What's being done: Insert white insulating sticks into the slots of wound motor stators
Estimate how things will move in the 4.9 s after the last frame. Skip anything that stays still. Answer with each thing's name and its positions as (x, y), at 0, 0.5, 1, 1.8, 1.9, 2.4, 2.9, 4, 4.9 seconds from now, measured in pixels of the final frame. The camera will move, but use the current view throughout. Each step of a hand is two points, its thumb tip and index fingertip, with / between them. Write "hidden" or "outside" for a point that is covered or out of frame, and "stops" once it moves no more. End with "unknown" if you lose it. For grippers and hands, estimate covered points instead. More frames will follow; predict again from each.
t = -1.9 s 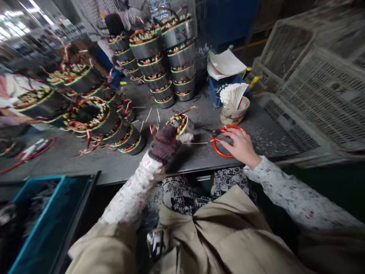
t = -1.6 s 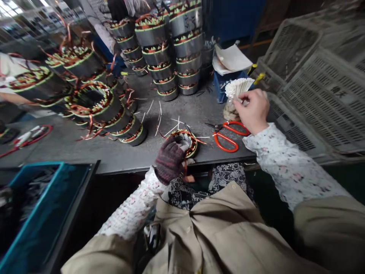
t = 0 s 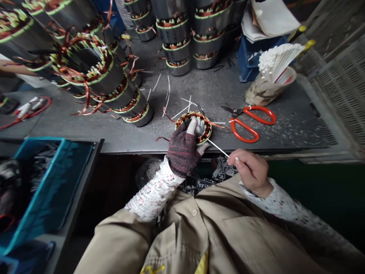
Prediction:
copper-wound motor stator: (193, 129) (194, 129) (193, 129) (204, 132) stops
white insulating stick: (220, 150) (211, 141) (206, 141) (217, 134) (212, 128) (227, 124) (215, 103) stops
white insulating stick: hidden hidden hidden hidden hidden hidden (284, 76) (230, 151) (221, 143)
left hand: (209, 143)/(199, 117) (204, 138)/(207, 132) (205, 140)/(209, 135) (218, 150)/(204, 123) (209, 151)/(210, 130) (196, 145)/(202, 143) (213, 148)/(211, 141) (215, 144)/(210, 120) (213, 140)/(216, 135)
right hand: (237, 161)/(232, 169) (214, 140)/(209, 146) (206, 141)/(215, 149) (218, 121)/(215, 129) (207, 142)/(209, 139) (224, 132)/(225, 134) (273, 87)/(275, 87) (248, 162)/(242, 168) (222, 144)/(221, 149)

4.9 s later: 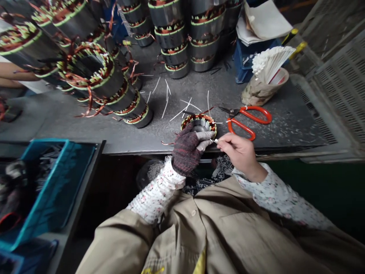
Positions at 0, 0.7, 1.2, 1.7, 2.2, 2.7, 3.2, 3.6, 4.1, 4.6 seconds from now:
copper-wound motor stator: (199, 131) (199, 130) (204, 131) (207, 130) (205, 131) (199, 128) stops
white insulating stick: (208, 104) (211, 102) (215, 100) (219, 98) (211, 103) (199, 99) stops
white insulating stick: (217, 142) (225, 140) (214, 131) (221, 113) (226, 114) (225, 103) (225, 102) stops
white insulating stick: hidden hidden hidden hidden hidden (261, 99) (223, 154) (218, 146) (223, 151) (223, 148)
left hand: (209, 139)/(212, 134) (211, 141)/(208, 136) (218, 146)/(218, 142) (198, 141)/(201, 140) (211, 147)/(206, 142) (212, 143)/(207, 140) (210, 143)/(209, 125) stops
right hand: (217, 142)/(217, 148) (231, 146)/(230, 158) (222, 109)/(221, 122) (220, 144)/(215, 141) (257, 82)/(259, 82) (256, 103)/(253, 103) (241, 168)/(233, 174) (237, 157)/(229, 163) (242, 160)/(235, 167) (250, 156)/(235, 161)

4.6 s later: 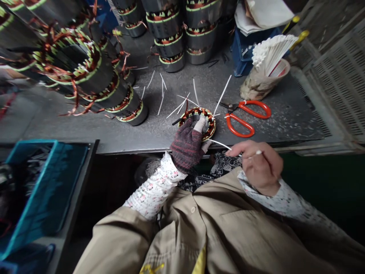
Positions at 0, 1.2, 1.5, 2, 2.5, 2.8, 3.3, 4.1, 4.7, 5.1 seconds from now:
red-handled scissors: (242, 114) (242, 114) (242, 114) (242, 114) (242, 114) (242, 114) (242, 114) (242, 114) (244, 112) (237, 126)
white insulating stick: (196, 92) (195, 93) (195, 92) (196, 93) (197, 93) (196, 94) (196, 94) (199, 97) (193, 97) (192, 100)
white insulating stick: (222, 94) (222, 94) (224, 94) (224, 95) (225, 97) (224, 96) (225, 96) (234, 97) (217, 107) (215, 111)
white insulating stick: (222, 145) (217, 143) (212, 138) (217, 148) (213, 141) (213, 139) (219, 139) (211, 129) (212, 116) (210, 116)
left hand: (210, 139)/(207, 119) (210, 139)/(207, 118) (210, 140)/(207, 117) (205, 138)/(208, 123) (205, 136)/(211, 132) (208, 138)/(212, 132) (209, 138)/(210, 130) (211, 143)/(205, 140) (203, 151)/(193, 141) (201, 153)/(192, 140)
right hand: (251, 153)/(235, 159) (220, 145)/(226, 155) (209, 137)/(216, 147) (207, 134)/(216, 136) (216, 140)/(216, 148) (212, 138)/(217, 144) (227, 139)/(224, 152) (221, 116)/(217, 126) (249, 118)/(241, 102) (225, 124)/(223, 111)

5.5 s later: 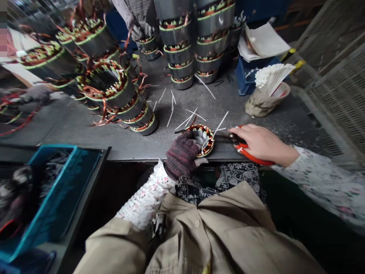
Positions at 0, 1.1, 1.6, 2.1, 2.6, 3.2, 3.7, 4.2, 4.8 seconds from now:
copper-wound motor stator: (199, 142) (177, 133) (95, 63) (67, 77) (33, 76) (41, 74) (49, 73) (39, 77) (25, 83)
red-handled scissors: (245, 144) (241, 124) stops
stack of wound stators: (125, 104) (125, 104) (130, 112) (110, 118) (84, 118) (89, 120) stops
left hand: (208, 162)/(200, 150) (172, 121)/(180, 123) (113, 86)/(95, 77) (87, 105)/(65, 92) (65, 101)/(50, 88) (58, 103)/(35, 83) (60, 103)/(37, 91) unknown
right hand: (232, 142)/(226, 132) (213, 127)/(210, 115) (155, 129)/(150, 111) (135, 136)/(128, 116) (170, 194)/(173, 193) (180, 204)/(182, 198) (176, 197)/(179, 192) (230, 192)/(229, 195) (244, 205)/(249, 211)

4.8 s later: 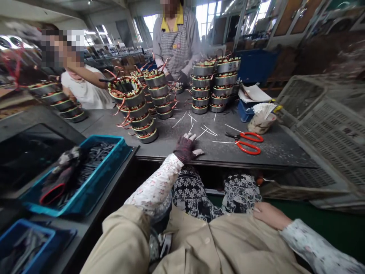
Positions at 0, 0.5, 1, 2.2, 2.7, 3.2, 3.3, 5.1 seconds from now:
stack of wound stators: (201, 93) (201, 93) (201, 93) (204, 92) (218, 105) stops
copper-wound motor stator: (204, 68) (204, 68) (204, 68) (203, 69) (208, 83) (208, 83) (208, 83) hidden
left hand: (200, 152)/(196, 136) (201, 151)/(195, 138) (201, 151)/(192, 135) (203, 114)/(199, 112) unknown
right hand: (255, 217)/(262, 220) (253, 199)/(252, 206) (252, 199)/(250, 202) (243, 146)/(242, 143) stops

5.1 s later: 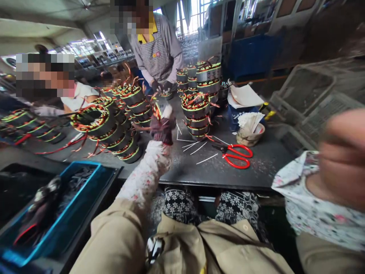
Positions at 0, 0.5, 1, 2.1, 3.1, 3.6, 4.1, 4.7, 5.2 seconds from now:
white insulating stick: hidden hidden hidden (224, 150) (209, 178) (210, 177) (203, 169) (206, 168) hidden

